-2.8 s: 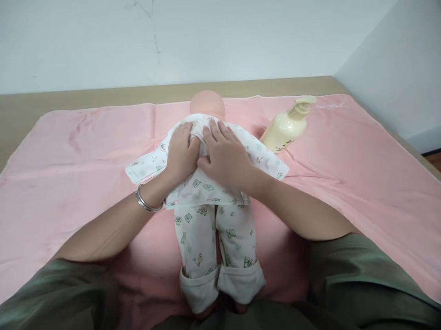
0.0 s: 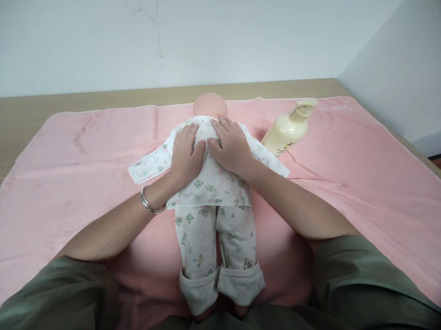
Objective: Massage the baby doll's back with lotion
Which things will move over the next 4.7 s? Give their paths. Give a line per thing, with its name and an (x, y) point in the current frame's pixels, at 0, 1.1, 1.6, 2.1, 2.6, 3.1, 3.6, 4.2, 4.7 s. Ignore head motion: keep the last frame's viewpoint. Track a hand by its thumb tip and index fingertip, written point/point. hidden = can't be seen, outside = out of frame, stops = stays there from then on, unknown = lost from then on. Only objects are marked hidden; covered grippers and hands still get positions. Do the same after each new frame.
left hand: (202, 140)/(201, 125) (203, 143)/(207, 130) (204, 150)/(208, 131) (201, 143)/(203, 127) (198, 142)/(200, 125) (199, 142)/(201, 125) (204, 148)/(211, 132) (205, 146)/(206, 129) (205, 146)/(207, 130)
right hand: (212, 138)/(211, 120) (209, 143)/(213, 123) (211, 136)/(214, 118) (210, 141)/(214, 127) (207, 148)/(210, 130) (210, 139)/(209, 122) (210, 139)/(208, 122) (213, 135)/(216, 125) (215, 139)/(218, 141)

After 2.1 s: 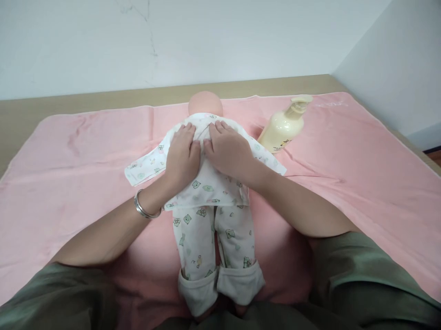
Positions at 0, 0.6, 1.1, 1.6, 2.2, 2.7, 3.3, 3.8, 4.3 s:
left hand: (197, 142)/(198, 126) (194, 141)/(196, 124) (195, 141)/(196, 124) (200, 147)/(207, 131) (201, 146)/(202, 128) (201, 145)/(202, 129) (196, 136)/(200, 127) (194, 138)/(199, 133) (193, 138)/(197, 137)
right hand: (206, 140)/(210, 125) (204, 147)/(206, 129) (206, 138)/(204, 120) (206, 138)/(203, 121) (208, 134)/(212, 124) (211, 138)/(214, 139) (203, 147)/(207, 137) (204, 139)/(208, 129) (207, 144)/(212, 155)

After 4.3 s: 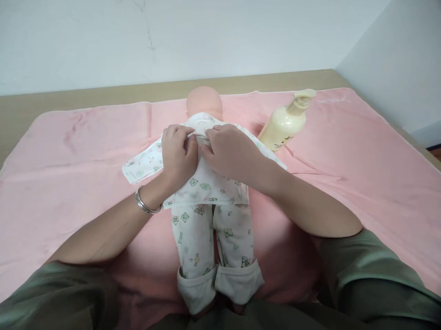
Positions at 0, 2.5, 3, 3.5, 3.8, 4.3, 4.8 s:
left hand: (191, 135)/(196, 134) (182, 115)/(189, 108) (249, 42)/(267, 49) (255, 67)/(275, 70) (214, 71)/(249, 73) unknown
right hand: (205, 141)/(211, 152) (309, 102)/(311, 24) (335, 17)/outside (255, 79)/(263, 104) (254, 77)/(258, 96) (258, 86)/(263, 75) (263, 89)/(263, 81)

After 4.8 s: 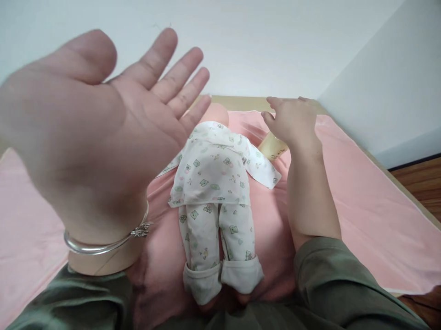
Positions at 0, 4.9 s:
left hand: (129, 53)/(174, 40) (215, 133)/(202, 116)
right hand: (265, 111)/(264, 104) (263, 126)/(236, 87)

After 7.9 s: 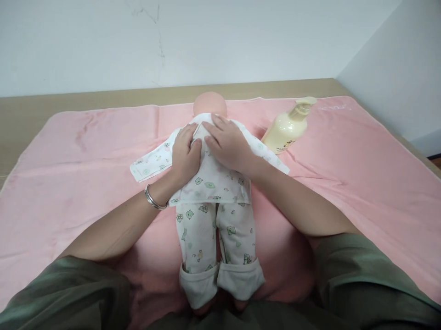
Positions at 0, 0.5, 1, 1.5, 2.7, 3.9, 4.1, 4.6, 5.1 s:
left hand: (197, 140)/(201, 125) (198, 137)/(204, 126) (203, 139)/(202, 124) (208, 145)/(206, 129) (210, 145)/(210, 130) (201, 136)/(204, 124) (201, 136)/(202, 123) (200, 137)/(198, 125) (201, 138)/(197, 124)
right hand: (207, 137)/(203, 123) (205, 143)/(199, 127) (210, 141)/(214, 123) (214, 132)/(225, 119) (217, 130)/(223, 119) (212, 137)/(220, 120) (211, 136)/(219, 120) (209, 135)/(214, 121) (208, 135)/(212, 116)

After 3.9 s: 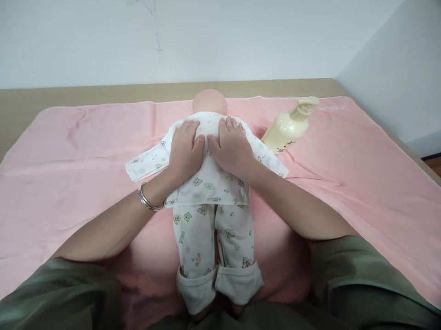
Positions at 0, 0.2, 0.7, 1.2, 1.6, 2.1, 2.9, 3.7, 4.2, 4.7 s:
left hand: (199, 135)/(202, 122) (200, 135)/(200, 122) (198, 136)/(196, 124) (199, 138)/(195, 123) (198, 132)/(199, 119) (199, 136)/(200, 127) (196, 135)/(198, 125) (198, 136)/(202, 132) (203, 137)/(205, 128) (201, 134)/(202, 135)
right hand: (210, 136)/(220, 118) (209, 136)/(218, 119) (208, 134)/(213, 120) (206, 134)/(210, 114) (205, 133)/(209, 120) (208, 135)/(210, 125) (205, 142)/(211, 126) (206, 139)/(212, 122) (215, 123)/(217, 131) (213, 128)/(215, 135)

